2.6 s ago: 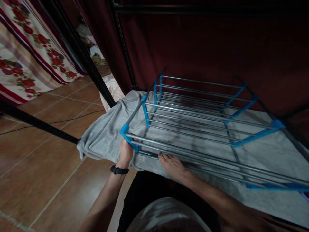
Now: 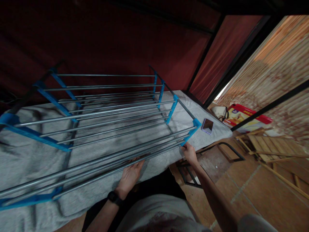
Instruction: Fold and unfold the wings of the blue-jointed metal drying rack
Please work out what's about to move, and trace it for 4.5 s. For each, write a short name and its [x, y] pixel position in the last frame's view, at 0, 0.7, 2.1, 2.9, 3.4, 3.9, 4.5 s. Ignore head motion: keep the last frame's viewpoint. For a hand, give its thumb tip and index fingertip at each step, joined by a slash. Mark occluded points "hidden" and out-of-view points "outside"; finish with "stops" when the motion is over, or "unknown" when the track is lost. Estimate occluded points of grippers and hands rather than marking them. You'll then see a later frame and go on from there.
metal rack with blue joints: [121, 125] [120, 125] [129, 127] stops
left hand: [135, 168]/[145, 159] [135, 167]/[145, 158] [113, 186]/[115, 178] [98, 175]/[102, 177] [91, 178]/[99, 178] [104, 182]/[113, 185] [109, 179]/[103, 179]

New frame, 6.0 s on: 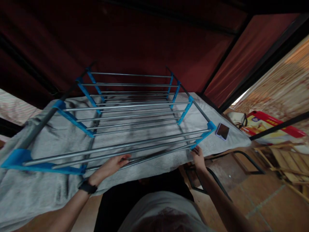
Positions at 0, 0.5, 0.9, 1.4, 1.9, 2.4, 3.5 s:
metal rack with blue joints: [136, 119] [139, 124] [143, 123] [144, 122] [145, 123] [145, 123] [139, 121]
left hand: [128, 160]/[130, 159] [72, 181]/[74, 177] [85, 178]/[87, 168] [88, 179]/[92, 172] [96, 178]/[98, 174] [97, 176]/[97, 174] [84, 156]/[86, 153]
right hand: [192, 152]/[194, 148] [136, 163]/[130, 165] [112, 170]/[109, 169] [111, 171]/[109, 172] [112, 172]/[110, 174] [111, 172]/[109, 174] [207, 137]/[201, 138]

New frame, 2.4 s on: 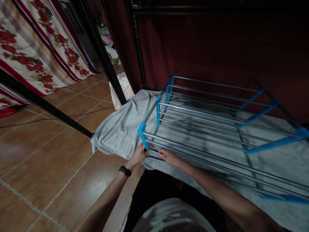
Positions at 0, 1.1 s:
left hand: [151, 152]/[151, 151] [149, 133]/[150, 131]
right hand: [160, 156]/[157, 156] [306, 199]/[286, 191]

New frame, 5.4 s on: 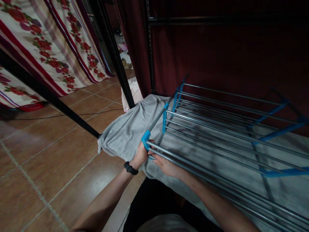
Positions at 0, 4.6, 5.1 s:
left hand: [146, 135]/[149, 151] [150, 142]/[151, 150] [152, 143]/[153, 151]
right hand: [152, 162]/[146, 153] [155, 161]/[153, 154] [156, 160]/[153, 156]

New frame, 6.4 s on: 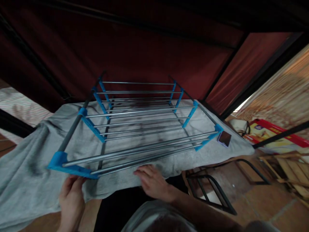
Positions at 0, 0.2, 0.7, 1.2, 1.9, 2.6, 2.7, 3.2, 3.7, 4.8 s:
left hand: [85, 178]/[85, 177] [94, 180]/[91, 177] [95, 174]/[90, 179] unknown
right hand: [143, 180]/[134, 174] [180, 168]/[176, 162] [197, 152]/[196, 148] [196, 154]/[195, 150] [196, 154]/[194, 152] stops

